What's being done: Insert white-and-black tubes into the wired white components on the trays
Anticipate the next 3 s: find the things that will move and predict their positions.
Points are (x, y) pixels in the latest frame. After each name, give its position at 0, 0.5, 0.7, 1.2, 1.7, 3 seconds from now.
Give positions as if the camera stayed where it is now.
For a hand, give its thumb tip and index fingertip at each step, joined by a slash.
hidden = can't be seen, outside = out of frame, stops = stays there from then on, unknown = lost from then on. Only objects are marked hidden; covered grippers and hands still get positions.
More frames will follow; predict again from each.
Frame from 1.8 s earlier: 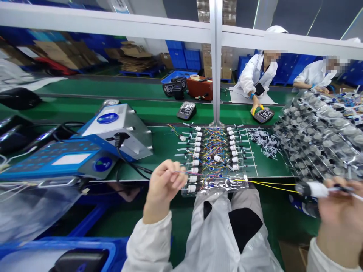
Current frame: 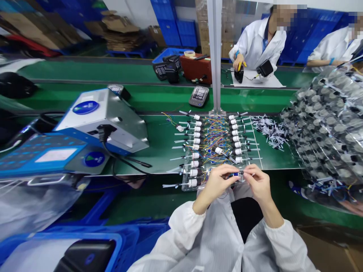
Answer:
left hand: (240, 177)/(240, 173) (240, 175)/(239, 172) (241, 176)/(240, 173) (237, 180)/(241, 176) (238, 177)/(239, 174) (225, 152)/(224, 152)
right hand: (245, 175)/(244, 173) (242, 174)/(243, 175) (242, 175)/(243, 175) (239, 177)/(241, 178) (241, 174)/(244, 175) (236, 160)/(236, 151)

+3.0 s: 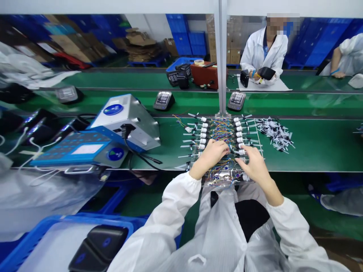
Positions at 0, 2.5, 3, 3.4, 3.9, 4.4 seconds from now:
white-and-black wired pump with tube: (240, 159) hidden (239, 149) (239, 152) (239, 151) (281, 149)
left hand: (228, 152)/(228, 153) (230, 151)/(232, 150) (232, 150)/(236, 147) (234, 151)/(236, 149) (234, 146)/(233, 144) (235, 134)/(235, 132)

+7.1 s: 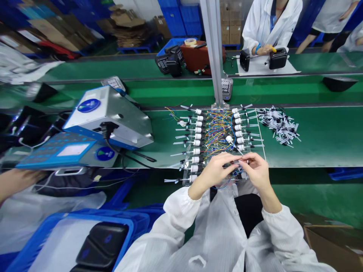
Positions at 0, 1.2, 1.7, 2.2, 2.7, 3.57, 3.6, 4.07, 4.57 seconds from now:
white-and-black wired pump with tube: (229, 139) (229, 139) (229, 139) (229, 139) (229, 139) (229, 139) (229, 139) (241, 140) (323, 122)
left hand: (238, 166)/(242, 159) (237, 166)/(238, 160) (237, 168)/(238, 163) (234, 169)/(240, 165) (233, 172)/(238, 168) (230, 176)/(231, 166) (229, 174)/(230, 164) (241, 145)/(242, 138) (190, 138)/(189, 135)
right hand: (240, 162)/(242, 160) (239, 164)/(240, 164) (239, 166)/(241, 167) (238, 166)/(240, 168) (238, 169)/(240, 170) (241, 153)/(241, 154) (241, 152)/(241, 154) (249, 133)/(248, 135) outside

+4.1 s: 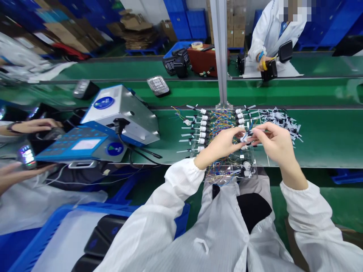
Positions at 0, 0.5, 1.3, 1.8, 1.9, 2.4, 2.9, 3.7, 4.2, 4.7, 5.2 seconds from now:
white-and-black wired pump with tube: (245, 138) (324, 122) (246, 153) (245, 152) hidden hidden hidden hidden hidden (246, 154) (246, 155)
left hand: (245, 144)/(246, 136) (198, 134)/(197, 132) (195, 140)/(195, 134) (243, 151)/(243, 149) (242, 150)/(241, 148) (242, 154)/(241, 151) (243, 154)/(243, 151) (240, 156)/(244, 155) (240, 157)/(244, 155) (240, 162)/(241, 158) (226, 148)/(229, 146)
right hand: (254, 131)/(252, 133) outside (262, 154)/(263, 152) (248, 152)/(247, 150) (247, 152)/(246, 151) (245, 152)/(244, 152) (244, 153)/(246, 155) (242, 155)/(243, 156) (243, 155)/(246, 158) (248, 157)/(247, 153) (259, 142)/(261, 143)

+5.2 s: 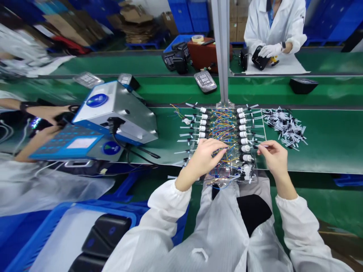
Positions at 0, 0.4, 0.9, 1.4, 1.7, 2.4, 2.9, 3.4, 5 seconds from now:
white-and-black wired pump with tube: (245, 148) (284, 141) (302, 143) (272, 144) (268, 140) (259, 133) (267, 140) (272, 145) outside
left hand: (226, 151)/(228, 149) (237, 149)/(240, 138) (240, 146)/(242, 146) (236, 132)/(239, 129) (237, 129)/(239, 128) (218, 119)/(216, 123) (260, 144)/(263, 130) (205, 138)/(203, 149) (241, 111)/(237, 109)
right hand: (260, 146)/(263, 146) (330, 139)/(339, 142) (354, 139)/(357, 144) (275, 119)/(276, 123) (239, 132)/(237, 131) (277, 103)/(278, 108) (271, 110)/(278, 110) (313, 114)/(303, 122) unknown

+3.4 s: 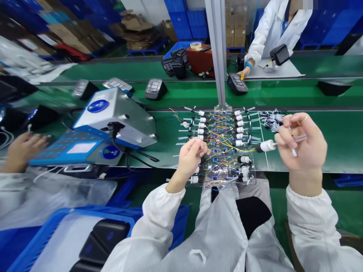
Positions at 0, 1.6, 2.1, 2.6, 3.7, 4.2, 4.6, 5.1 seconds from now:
white-and-black wired pump with tube: (267, 146) outside (254, 151) (243, 151) hidden hidden hidden hidden
left hand: (202, 140)/(201, 151) (237, 113)/(233, 112) (153, 154)/(153, 145) unknown

